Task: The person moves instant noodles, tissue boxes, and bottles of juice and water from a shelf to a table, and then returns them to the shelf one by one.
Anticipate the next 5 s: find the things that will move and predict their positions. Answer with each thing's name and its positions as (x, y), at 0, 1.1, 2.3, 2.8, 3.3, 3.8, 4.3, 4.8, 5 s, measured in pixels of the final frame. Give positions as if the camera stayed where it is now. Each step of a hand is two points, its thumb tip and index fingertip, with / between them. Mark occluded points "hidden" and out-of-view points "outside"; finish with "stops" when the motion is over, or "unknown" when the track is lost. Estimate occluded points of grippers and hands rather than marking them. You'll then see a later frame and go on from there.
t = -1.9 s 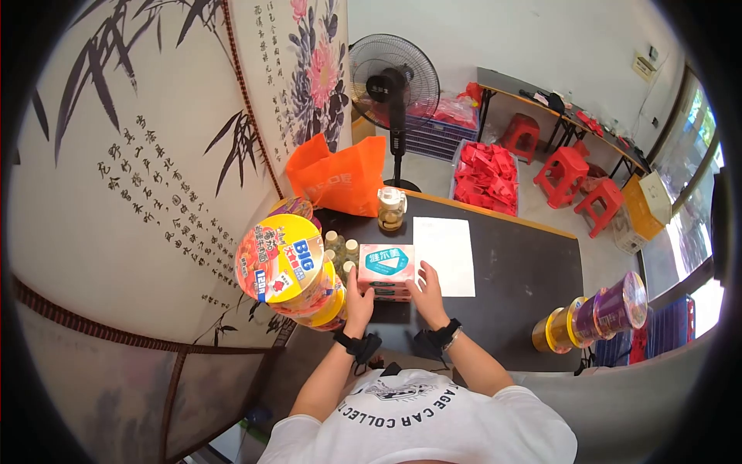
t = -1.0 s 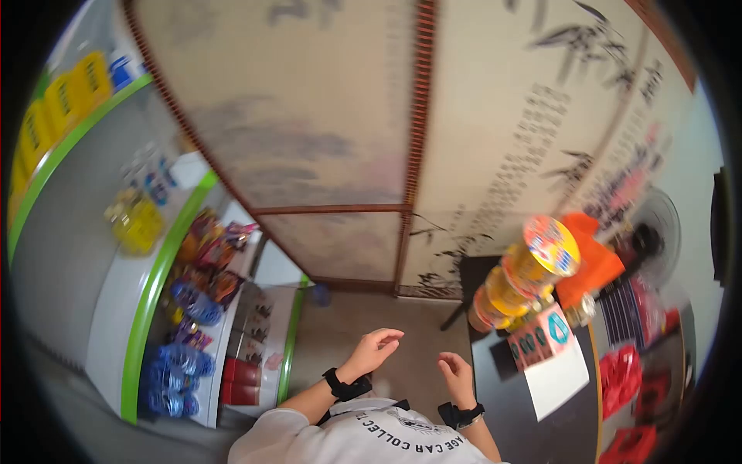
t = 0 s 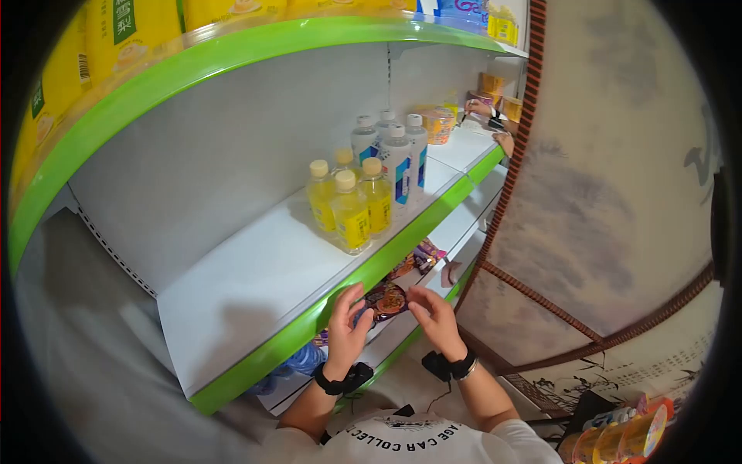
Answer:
small yellow juice bottle: (350, 213) (329, 229) (506, 370) (555, 463) outside outside stops
left hand: (371, 313)/(362, 286) (348, 260)/(314, 236) (483, 399)/(495, 365) outside/(553, 460) outside outside outside outside outside/(536, 461)
right hand: (412, 305)/(413, 290) (349, 258)/(350, 221) (497, 393)/(525, 370) outside outside outside outside outside outside

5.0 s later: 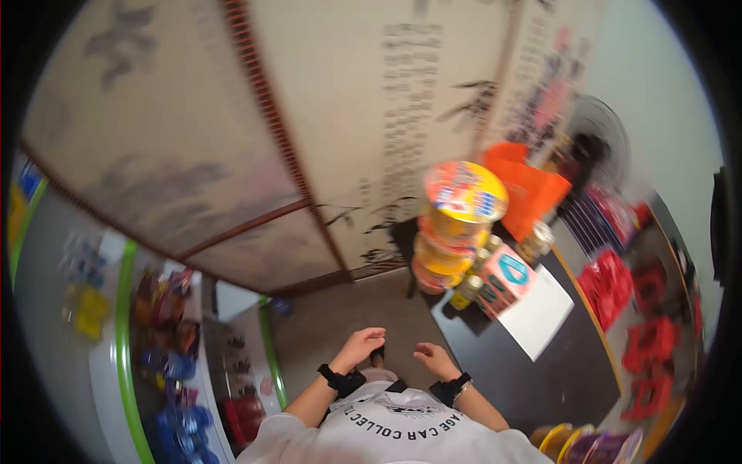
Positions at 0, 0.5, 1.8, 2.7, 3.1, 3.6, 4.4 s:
small yellow juice bottle: (94, 300) (94, 300) (93, 299) (85, 312) (129, 321) (225, 328) (457, 339)
left hand: (383, 340)/(385, 331) (287, 359)/(287, 347) (106, 317)/(95, 316) (99, 325)/(85, 324) (141, 347)/(127, 329) (226, 361)/(219, 330) (446, 359)/(449, 334)
right hand: (414, 355)/(418, 346) (320, 359)/(320, 349) (107, 309)/(101, 292) (100, 322)/(85, 296) (144, 340)/(128, 308) (237, 354)/(237, 320) (451, 362)/(471, 339)

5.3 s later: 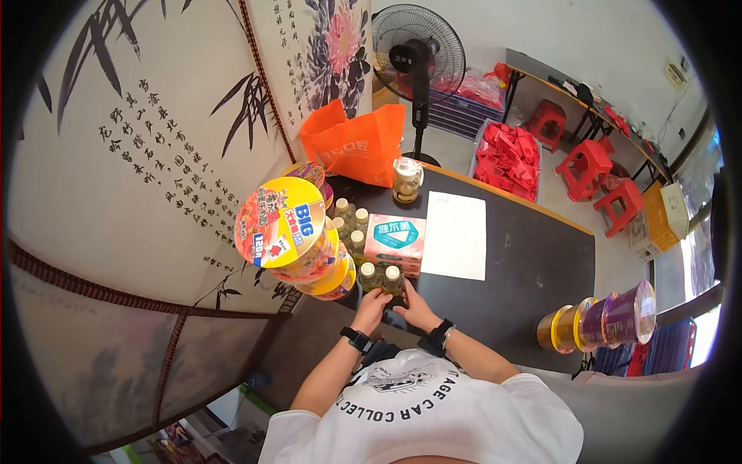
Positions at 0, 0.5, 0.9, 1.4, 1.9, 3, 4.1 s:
left hand: (390, 295)/(394, 287) (370, 314)/(369, 306) (323, 384)/(318, 374) outside/(269, 458) outside unknown
right hand: (394, 309)/(401, 277) (403, 326)/(402, 313) (373, 366)/(367, 353) (300, 435)/(290, 426) outside unknown

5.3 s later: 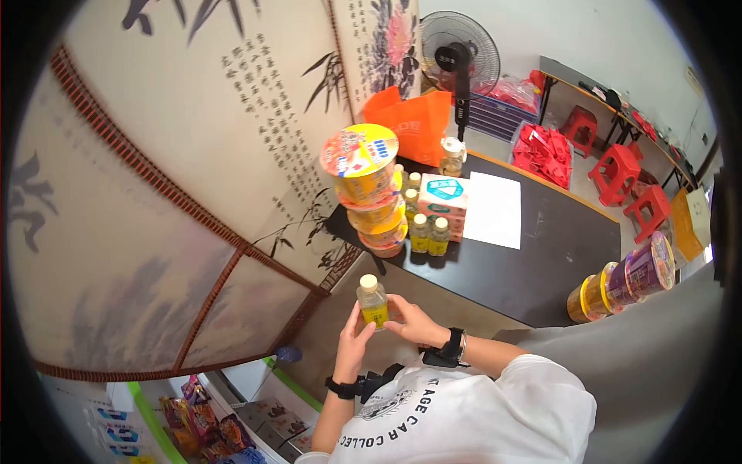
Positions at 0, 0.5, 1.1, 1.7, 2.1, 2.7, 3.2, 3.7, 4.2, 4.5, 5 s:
small yellow juice bottle: (372, 302) (417, 276) (411, 251) stops
left hand: (374, 325)/(362, 302) (417, 290)/(407, 273) (406, 256)/(407, 248) (375, 280)/(376, 276) (324, 350)/(321, 343) (246, 450)/(240, 445) outside outside outside outside outside
right hand: (385, 326)/(383, 298) (428, 294)/(429, 271) (416, 271)/(420, 249) (419, 296)/(420, 287) (370, 334)/(366, 326) (259, 426)/(253, 420) (178, 463)/(167, 456) outside/(136, 456) outside outside outside

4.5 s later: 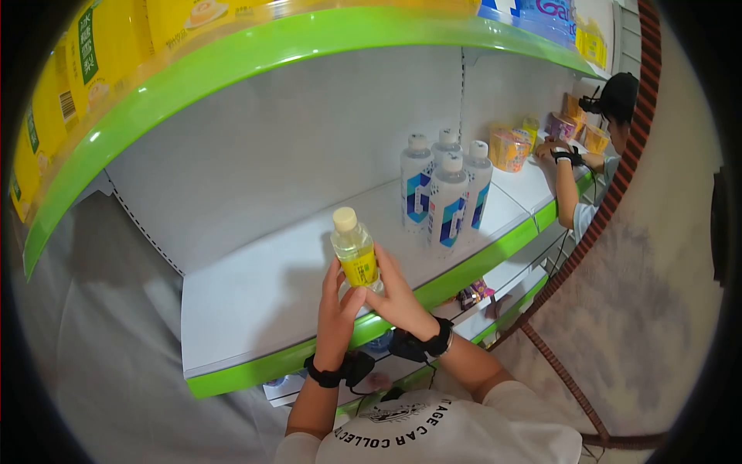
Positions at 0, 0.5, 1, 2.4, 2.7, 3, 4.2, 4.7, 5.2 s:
small yellow juice bottle: (355, 249) (381, 307) (497, 419) hidden hidden hidden hidden hidden hidden
left hand: (364, 292)/(340, 261) (376, 371)/(353, 316) (457, 445)/(480, 411) unknown
right hand: (361, 289)/(377, 245) (381, 352)/(411, 296) (470, 448)/(521, 429) unknown

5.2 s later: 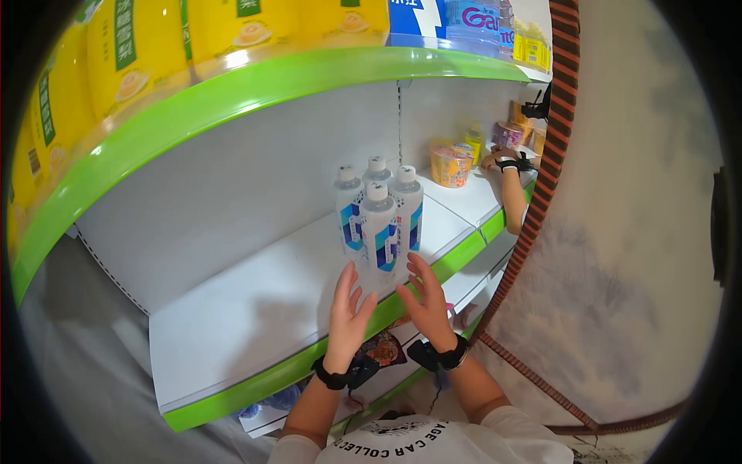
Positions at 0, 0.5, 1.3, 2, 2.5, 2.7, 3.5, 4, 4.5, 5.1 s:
water bottle with blue label and white cap: (381, 234) (380, 229) (415, 371) outside hidden hidden hidden hidden hidden hidden
left hand: (373, 295)/(352, 265) (388, 269)/(361, 247) (403, 386)/(394, 345) outside unknown
right hand: (399, 290)/(413, 256) (388, 286)/(403, 246) (407, 382)/(431, 350) outside unknown

